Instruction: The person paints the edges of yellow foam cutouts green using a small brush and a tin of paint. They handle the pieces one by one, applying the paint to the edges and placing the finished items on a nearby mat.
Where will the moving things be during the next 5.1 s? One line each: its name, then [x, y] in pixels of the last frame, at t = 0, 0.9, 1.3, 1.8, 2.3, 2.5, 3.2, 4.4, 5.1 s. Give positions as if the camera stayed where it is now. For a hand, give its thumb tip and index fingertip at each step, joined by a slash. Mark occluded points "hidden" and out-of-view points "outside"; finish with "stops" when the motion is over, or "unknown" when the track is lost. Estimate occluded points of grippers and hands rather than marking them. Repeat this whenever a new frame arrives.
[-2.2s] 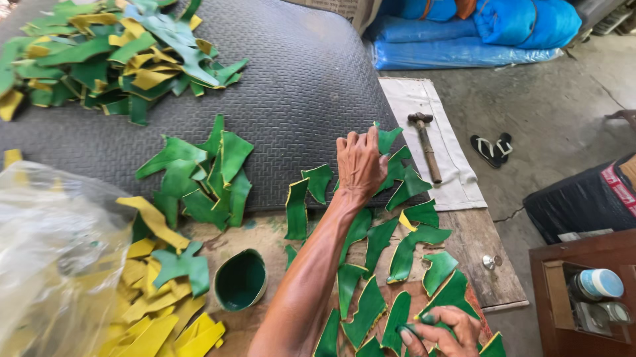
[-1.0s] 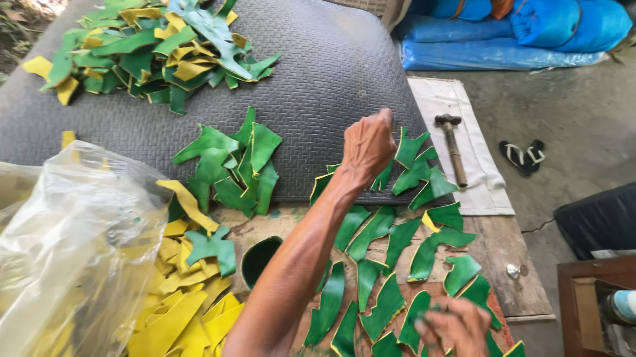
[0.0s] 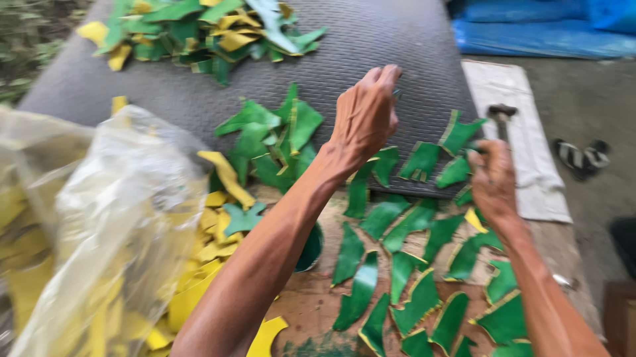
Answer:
small green paint sponge: [471, 151] [417, 200] [434, 226] outside outside outside [381, 307] [373, 215] [371, 216]
long green notched foam cutout: hidden hidden [271, 130] outside outside outside outside outside outside
long bent green foam strip: [359, 188] [359, 188] [359, 188] [359, 188] [359, 188] [359, 188] [359, 188] [359, 188] [344, 181]
left hand: [387, 99]/[394, 72] [294, 171]/[289, 158] [269, 161]/[260, 137] outside outside outside outside [363, 152]/[361, 146] [343, 138]/[343, 133]
right hand: [473, 153]/[477, 148] [422, 202]/[425, 199] [438, 231]/[441, 220] outside outside outside [378, 315]/[383, 303] [373, 217]/[378, 210] [369, 217]/[375, 210]

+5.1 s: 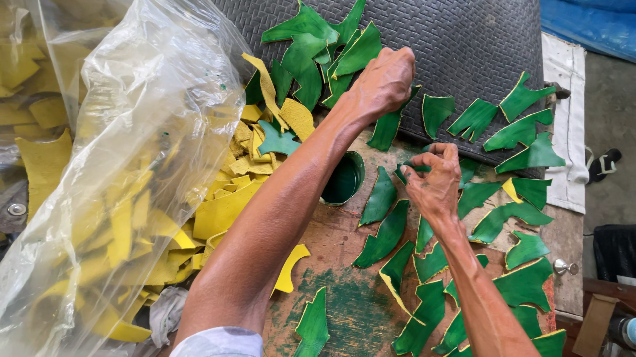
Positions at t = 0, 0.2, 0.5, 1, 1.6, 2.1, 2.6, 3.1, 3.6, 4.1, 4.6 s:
small green paint sponge: [405, 168] [400, 170] [410, 165] [441, 191] [312, 342] [319, 190] [327, 185] [326, 187] [334, 207] outside outside
long green notched foam cutout: [313, 325] [313, 325] [313, 325] [313, 325] [303, 327] [306, 334] [310, 333] [305, 333] [298, 327] stops
left hand: [405, 74]/[406, 69] [404, 74]/[408, 73] [403, 79]/[408, 72] [387, 97]/[385, 90] outside outside outside outside outside outside outside
right hand: [404, 168]/[412, 162] [401, 171]/[410, 164] [408, 168]/[416, 165] [436, 198]/[446, 191] [312, 352]/[315, 340] [325, 195]/[317, 187] [331, 192]/[324, 180] [324, 194]/[325, 181] [335, 217]/[343, 207] outside outside

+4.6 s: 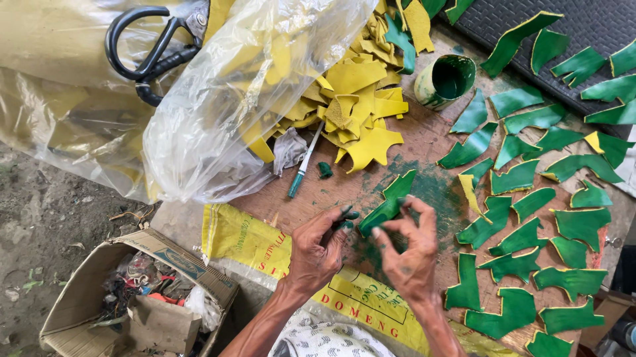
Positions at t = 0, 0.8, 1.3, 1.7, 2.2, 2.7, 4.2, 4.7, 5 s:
small green paint sponge: [379, 227] [381, 227] [407, 198] [418, 196] [408, 195] [420, 180] [488, 234] [415, 225] [382, 232]
long green notched foam cutout: [389, 202] [389, 201] [385, 201] [380, 202] [372, 215] [371, 217] [378, 216] [388, 203] [387, 200]
left hand: [345, 226]/[347, 207] [358, 243]/[354, 201] [359, 243]/[354, 199] [355, 244]/[351, 201] [347, 254]/[337, 212] [348, 254]/[339, 214] [360, 249]/[354, 199] stops
right hand: [375, 231]/[382, 227] [378, 229]/[384, 223] [401, 199]/[413, 199] [412, 200]/[423, 202] [402, 196]/[414, 196] [414, 181]/[426, 178] [485, 236]/[496, 231] [413, 230]/[423, 227] [380, 238]/[387, 232]

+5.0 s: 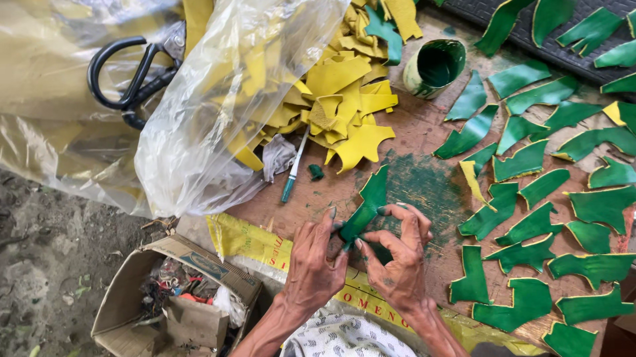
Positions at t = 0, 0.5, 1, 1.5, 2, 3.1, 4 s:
small green paint sponge: [362, 239] [368, 227] [349, 227] [368, 231] [343, 234] [452, 154] [584, 139]
long green notched foam cutout: [366, 205] [361, 206] [366, 197] [364, 203] [362, 202] [358, 206] outside
left hand: [342, 253]/[330, 206] [339, 249]/[318, 200] [342, 250]/[310, 198] [338, 258]/[308, 205] [336, 249]/[310, 194] [341, 242]/[323, 197] outside
right hand: [361, 246]/[367, 239] [366, 229]/[376, 227] [351, 229]/[360, 229] [366, 236]/[373, 231] [344, 243]/[347, 235] [445, 162]/[461, 157] [579, 148]/[601, 142]

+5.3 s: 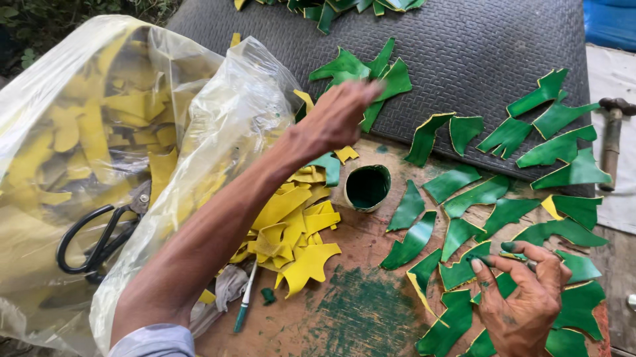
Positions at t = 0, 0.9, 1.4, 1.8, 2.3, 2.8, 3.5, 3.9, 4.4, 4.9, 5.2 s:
small green paint sponge: [478, 260] [470, 270] [418, 307] [355, 342] [311, 354] [304, 351] [302, 344] [310, 336] [335, 311] [320, 318] [314, 311]
short green foam cutout with yellow back: [344, 153] [334, 100] [338, 334] [324, 344] [306, 330] [303, 329] [310, 327] [298, 337] [302, 344] stops
left hand: [353, 113]/[371, 90] [315, 95]/[316, 100] [311, 311]/[345, 307] outside/[303, 342] outside/[271, 339] outside/[269, 338] outside/[257, 330] outside/[265, 341] outside/[268, 351] outside outside
right hand: [476, 264]/[489, 262] [468, 275]/[481, 268] [417, 313]/[429, 307] [355, 348]/[359, 341] outside/[312, 353] [303, 356]/[307, 348] [302, 348]/[305, 342] [307, 342]/[312, 335] [331, 316]/[341, 314] [314, 320]/[327, 320] [311, 314]/[319, 311]

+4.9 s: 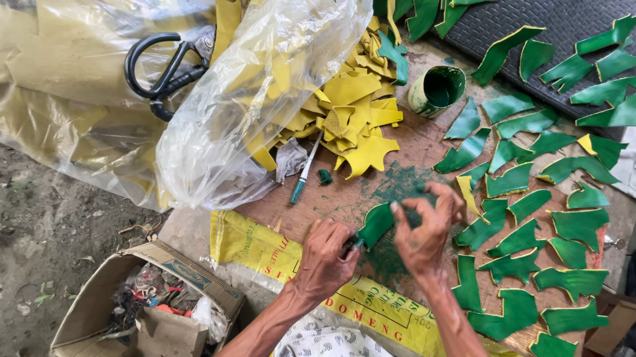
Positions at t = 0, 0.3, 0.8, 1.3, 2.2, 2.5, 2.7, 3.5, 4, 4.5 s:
small green paint sponge: [397, 204] [392, 198] [419, 209] [377, 239] [364, 234] [389, 202] [361, 237] [443, 193] [551, 206] [568, 176]
short green foam cutout with yellow back: [375, 225] [372, 226] [376, 223] [375, 221] [373, 219] [369, 225] [371, 219] [374, 225] [449, 171] [634, 21]
left hand: [356, 247]/[352, 238] [354, 248]/[350, 240] [352, 245]/[352, 236] [344, 241]/[347, 224] [340, 239]/[337, 202] [341, 241]/[338, 201] [339, 240]/[338, 200] [348, 250]/[354, 216] [418, 195]/[449, 159] [635, 14]/outside
right hand: [391, 206]/[405, 207] [388, 200]/[398, 199] [417, 213]/[428, 212] [376, 245]/[384, 239] [364, 242]/[368, 235] [386, 205]/[394, 201] [360, 246]/[367, 240] [438, 195]/[448, 196] [547, 210]/[564, 208] [562, 181]/[578, 176]

